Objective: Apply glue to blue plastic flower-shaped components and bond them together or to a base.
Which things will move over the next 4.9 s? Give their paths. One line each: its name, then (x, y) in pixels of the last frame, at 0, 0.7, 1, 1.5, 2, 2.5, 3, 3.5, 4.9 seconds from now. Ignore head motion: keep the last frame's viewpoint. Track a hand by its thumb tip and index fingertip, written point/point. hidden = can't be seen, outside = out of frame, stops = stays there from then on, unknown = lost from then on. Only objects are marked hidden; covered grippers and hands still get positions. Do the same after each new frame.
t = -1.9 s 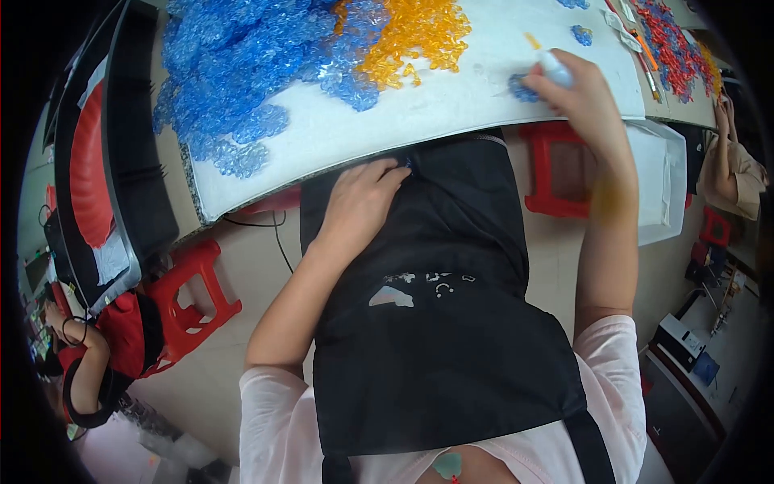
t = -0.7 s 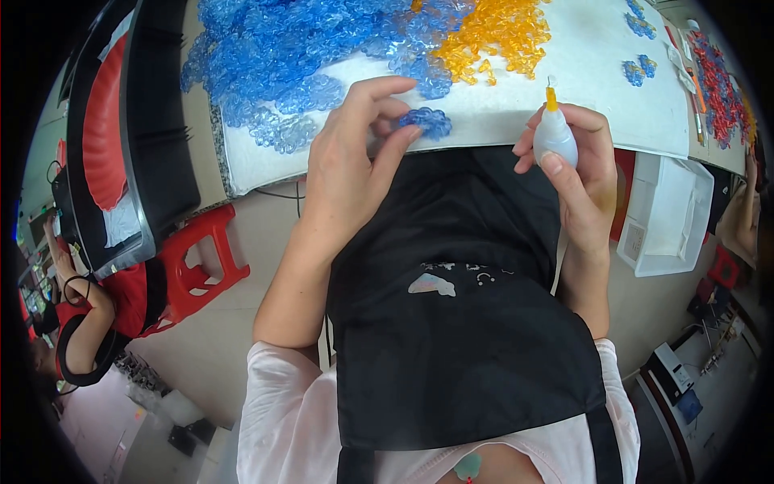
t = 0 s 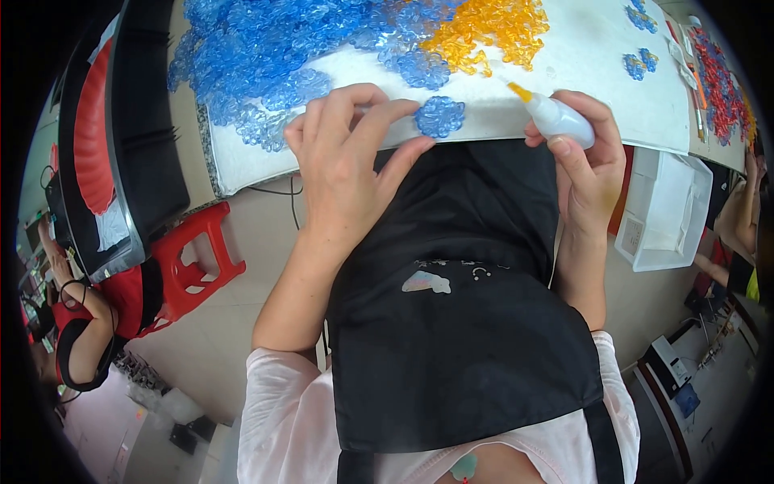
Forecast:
glue bottle with yellow nozzle: (559, 121) (534, 125) (527, 125) (525, 124) (524, 127) (546, 127) (567, 84) (511, 69) (498, 87)
left hand: (420, 142)/(407, 105) (421, 129)/(417, 96) (423, 129)/(417, 95) (424, 129)/(417, 95) (423, 128)/(416, 94) (424, 128)/(420, 95) (425, 134)/(416, 99) (420, 123)/(421, 90) (432, 134)/(425, 106)
right hand: (547, 142)/(558, 95) (503, 142)/(533, 106) (496, 140)/(526, 106) (491, 139)/(523, 105) (489, 141)/(522, 111) (514, 139)/(550, 105) (521, 78)/(541, 64) (490, 71)/(506, 55) (460, 103)/(471, 85)

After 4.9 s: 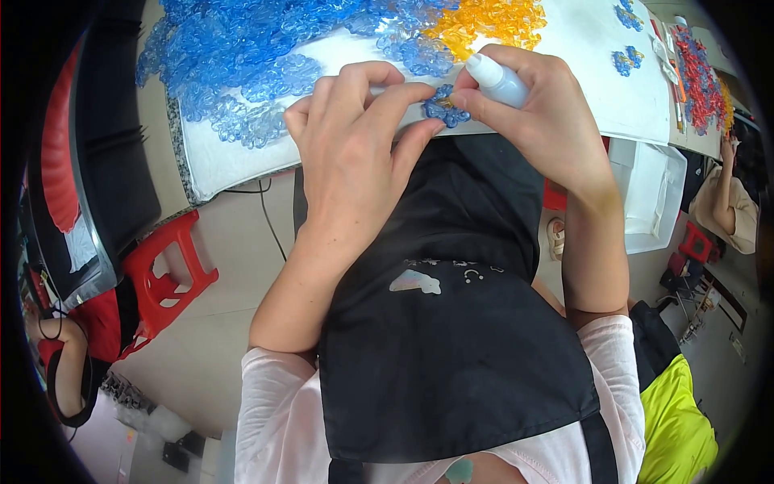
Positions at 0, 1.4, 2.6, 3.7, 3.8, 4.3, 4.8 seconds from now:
glue bottle with yellow nozzle: (497, 80) (474, 72) (472, 72) (464, 70) (462, 69) (583, 75) (648, 179)
blue plastic flower: (446, 106) (447, 107) (446, 106) (444, 105) (443, 105) (454, 102) (611, 95)
small orange plastic piece: (446, 104) (440, 102) hidden hidden hidden (451, 97) (609, 93)
right hand: (458, 95)/(467, 77) (445, 94)/(455, 56) (445, 91)/(458, 52) (441, 88)/(451, 49) (440, 87)/(450, 48) (518, 84)/(521, 67) (620, 158)/(624, 152)

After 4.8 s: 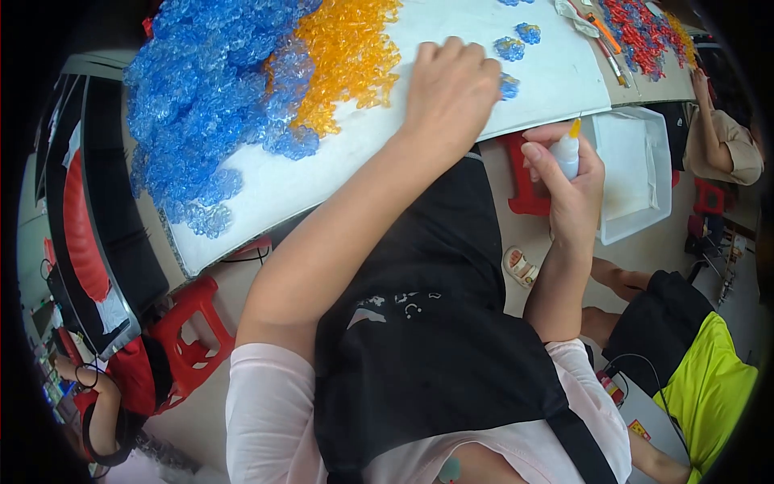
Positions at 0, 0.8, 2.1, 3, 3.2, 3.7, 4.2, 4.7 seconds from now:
glue bottle with yellow nozzle: (566, 155) (526, 146) (412, 139) (394, 151) (391, 152) (389, 153) (433, 139) (475, 127)
blue plastic flower: (505, 86) (529, 42) stops
blue plastic flower: hidden (301, 140) (322, 168) (327, 165) (327, 164) (327, 164) (328, 163) hidden
left hand: (493, 96)/(491, 76) (292, 150)/(289, 134) (321, 192)/(299, 169) (325, 185)/(308, 160) (325, 184)/(308, 159) (322, 184)/(307, 159) (324, 183)/(308, 158) (349, 122)/(349, 101)
right hand: (523, 147)/(528, 139) (484, 145)/(487, 136) (399, 164)/(394, 120) (376, 176)/(387, 136) stops

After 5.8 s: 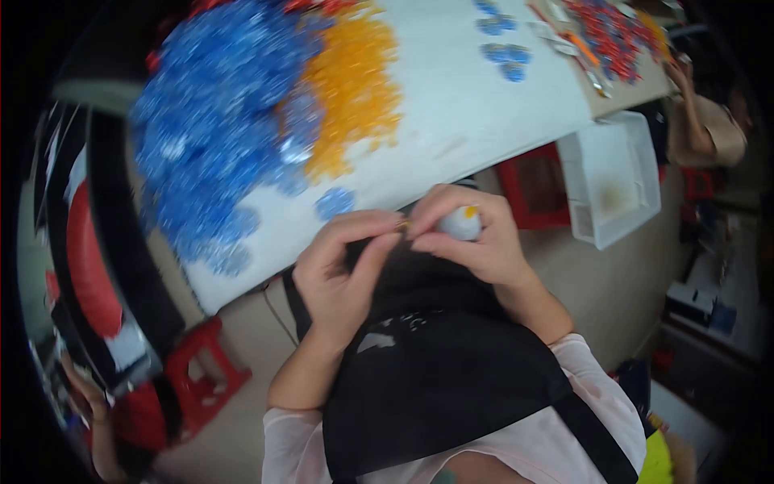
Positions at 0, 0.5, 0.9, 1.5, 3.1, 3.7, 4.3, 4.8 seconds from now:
glue bottle with yellow nozzle: (461, 223) (408, 214) (368, 171) (357, 168) (345, 178) (345, 178) (341, 178) (506, 166)
blue plastic flower: (335, 203) (335, 203) (338, 207) (339, 207) (339, 207) (339, 206) (335, 206) (396, 185)
small orange plastic piece: (404, 225) (367, 239) (340, 202) (340, 199) (336, 199) (336, 198) (333, 197) (395, 181)
left hand: (389, 238)/(385, 224) (357, 256)/(344, 239) (337, 229)/(319, 206) (337, 225)/(319, 205) (338, 220)/(319, 206) (337, 220)/(318, 206) (334, 221)/(315, 205) (388, 204)/(377, 180)
right hand: (416, 241)/(416, 226) (370, 241)/(371, 231) (338, 200)/(348, 186) (337, 195)/(345, 184) (331, 197)/(334, 167) (331, 198)/(336, 172) (331, 196)/(333, 168) (464, 172)/(467, 161)

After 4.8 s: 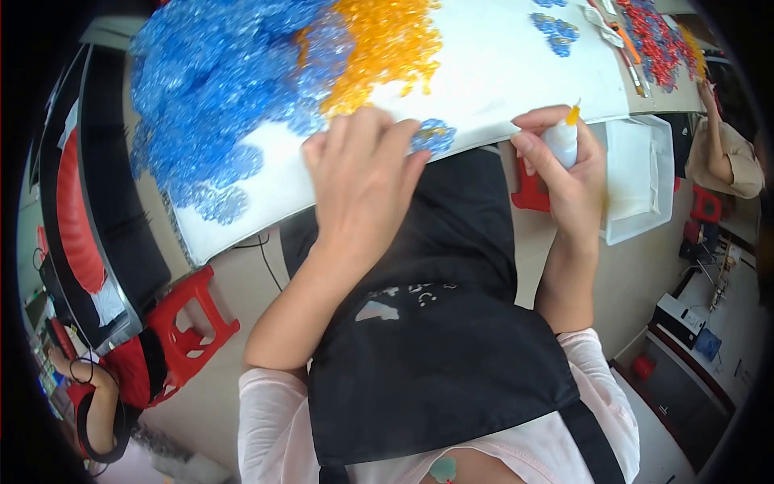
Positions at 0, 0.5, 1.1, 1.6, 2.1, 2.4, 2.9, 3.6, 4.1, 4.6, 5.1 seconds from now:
glue bottle with yellow nozzle: (561, 143) (588, 162) (539, 162) (500, 146) (459, 129) (454, 116) (415, 132) (421, 121) (456, 106) (433, 130) (433, 130)
blue plastic flower: (432, 137) (548, 61) stops
blue plastic flower: hidden hidden hidden (356, 156) (360, 155) (355, 145) (342, 156) (346, 146) (366, 138) (362, 150) (363, 148)
small orange plastic piece: (432, 132) (549, 59) stops
left hand: (419, 155)/(413, 126) (443, 76)/(440, 37) (342, 38)/(335, 20) (349, 163)/(354, 148) (352, 180)/(330, 147) (350, 169)/(327, 141) (333, 173)/(312, 148) (335, 170)/(317, 140) (350, 161)/(334, 125) (350, 171)/(333, 143) unknown
right hand: (515, 138)/(519, 126) (550, 152)/(556, 142) (494, 162)/(500, 150) (483, 164)/(498, 115) (450, 152)/(451, 109) (437, 139)/(452, 98) (393, 151)/(402, 116) (402, 135)/(406, 106) (439, 119)/(448, 90) (416, 144)/(432, 110) (414, 144)/(430, 109)

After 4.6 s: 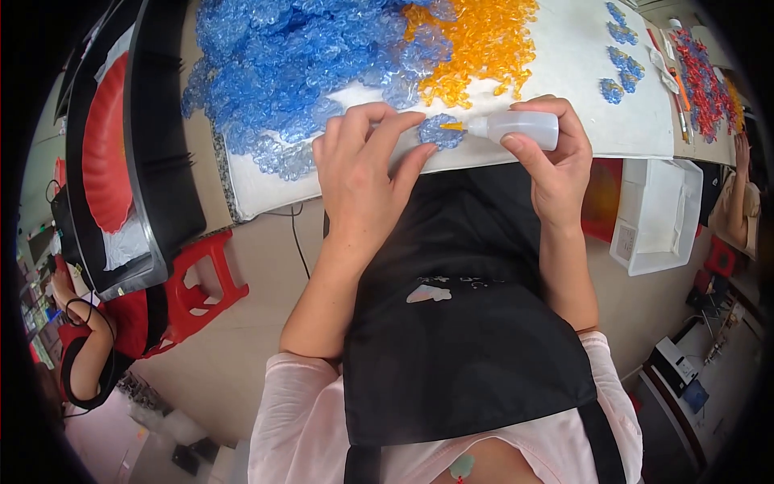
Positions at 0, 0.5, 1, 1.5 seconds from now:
glue bottle with yellow nozzle: (518, 128) (517, 128) (517, 129) (537, 129)
right hand: (500, 137)/(519, 110) (497, 136)/(518, 109) (497, 140)/(517, 113) (514, 140)/(536, 113)

